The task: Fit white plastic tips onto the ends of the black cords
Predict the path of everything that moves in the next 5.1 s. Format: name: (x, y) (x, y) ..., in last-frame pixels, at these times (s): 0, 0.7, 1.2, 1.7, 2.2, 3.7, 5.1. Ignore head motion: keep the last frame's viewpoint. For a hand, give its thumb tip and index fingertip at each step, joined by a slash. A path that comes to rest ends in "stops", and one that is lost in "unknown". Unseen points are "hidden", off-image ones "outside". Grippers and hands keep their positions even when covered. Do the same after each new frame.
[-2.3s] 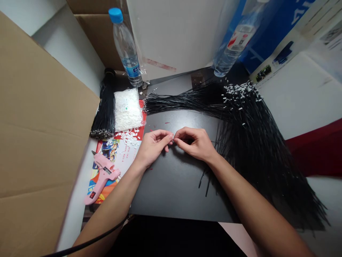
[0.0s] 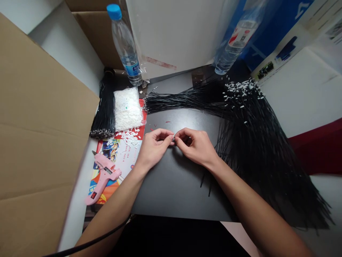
left hand: (174, 136)/(173, 135) (176, 137)/(175, 136) (177, 135)/(173, 134) (177, 136)/(173, 136) (176, 136)/(173, 135) (138, 134)/(141, 130) (158, 131)/(158, 128)
right hand: (177, 140)/(174, 142) (177, 140)/(176, 143) (176, 140)/(175, 140) (177, 140)/(175, 142) (178, 139)/(175, 140) (151, 110)/(151, 112) unknown

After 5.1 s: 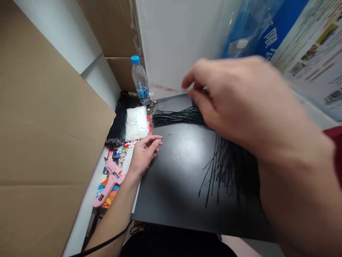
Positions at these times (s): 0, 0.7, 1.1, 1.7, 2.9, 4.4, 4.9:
white plastic tip: (161, 141) (169, 145) (170, 146) (173, 148) (171, 146) (174, 149) (174, 149)
left hand: (162, 141)/(161, 138) (171, 144)/(167, 143) (172, 146)/(169, 144) (174, 147)/(172, 147) (174, 149)/(174, 147) (178, 151)/(175, 151) (176, 152)/(175, 151)

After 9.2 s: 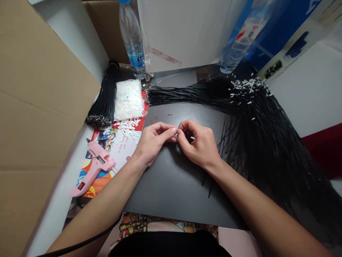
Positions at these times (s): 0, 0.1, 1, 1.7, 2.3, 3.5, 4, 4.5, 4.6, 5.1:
black cord: (177, 131) (177, 132) (178, 128) (185, 124) (213, 87) hidden hidden hidden hidden hidden
black cord: hidden hidden hidden hidden hidden (160, 91) hidden (178, 117) stops
white plastic tip: (176, 131) (176, 132) (176, 127) (182, 123) hidden hidden hidden hidden hidden hidden
white plastic tip: hidden hidden hidden hidden hidden hidden hidden (166, 120) (166, 121) (174, 126)
left hand: (180, 129)/(175, 129) (179, 129)/(175, 130) (179, 127)/(175, 126) (184, 125)/(177, 123) (128, 118)/(136, 118) (137, 117)/(140, 120) (145, 117)/(147, 119) (168, 122)/(166, 117) (168, 121)/(166, 120) (177, 126)/(173, 126)
right hand: (180, 132)/(179, 135) (179, 131)/(179, 135) (180, 131)/(179, 131) (188, 127)/(187, 130) (219, 85)/(218, 87) (161, 94)/(161, 97) unknown

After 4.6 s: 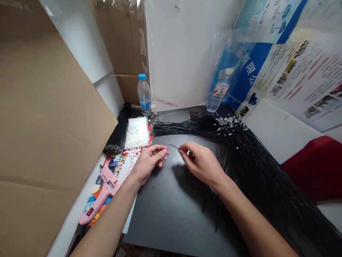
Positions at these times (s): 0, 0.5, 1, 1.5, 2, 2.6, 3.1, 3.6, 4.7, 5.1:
black cord: (176, 147) (176, 148) (176, 150) (176, 151) (176, 153) (175, 154) stops
white plastic tip: (167, 150) (173, 154) stops
left hand: (169, 150)/(168, 149) (176, 154)/(173, 154) (174, 153)/(171, 153) (173, 155)/(172, 150) (176, 154)/(173, 154) (175, 155)/(174, 155) (172, 156)/(175, 155) stops
right hand: (181, 151)/(179, 153) (185, 145)/(179, 144) (203, 114)/(210, 122) (180, 154)/(175, 153) (178, 156)/(176, 158) (178, 155)/(176, 156) (179, 156)/(174, 157) (178, 156)/(175, 158) (180, 156)/(172, 156) (179, 156)/(172, 157)

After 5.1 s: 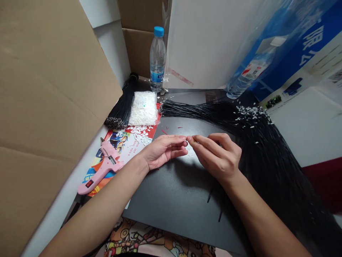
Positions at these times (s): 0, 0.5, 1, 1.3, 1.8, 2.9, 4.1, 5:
black cord: (187, 138) (187, 138) (184, 140) (183, 140) (186, 140) (187, 144) stops
white plastic tip: (185, 138) (186, 138) (182, 140) (182, 140) (183, 137) (184, 141) (185, 144) (184, 145)
right hand: (194, 142)/(185, 142) (195, 142)/(187, 144) (189, 143)/(187, 148) (188, 144)/(185, 145) (193, 140)/(187, 142) (189, 146)/(186, 149) (187, 147)/(186, 152) (187, 148)/(186, 152)

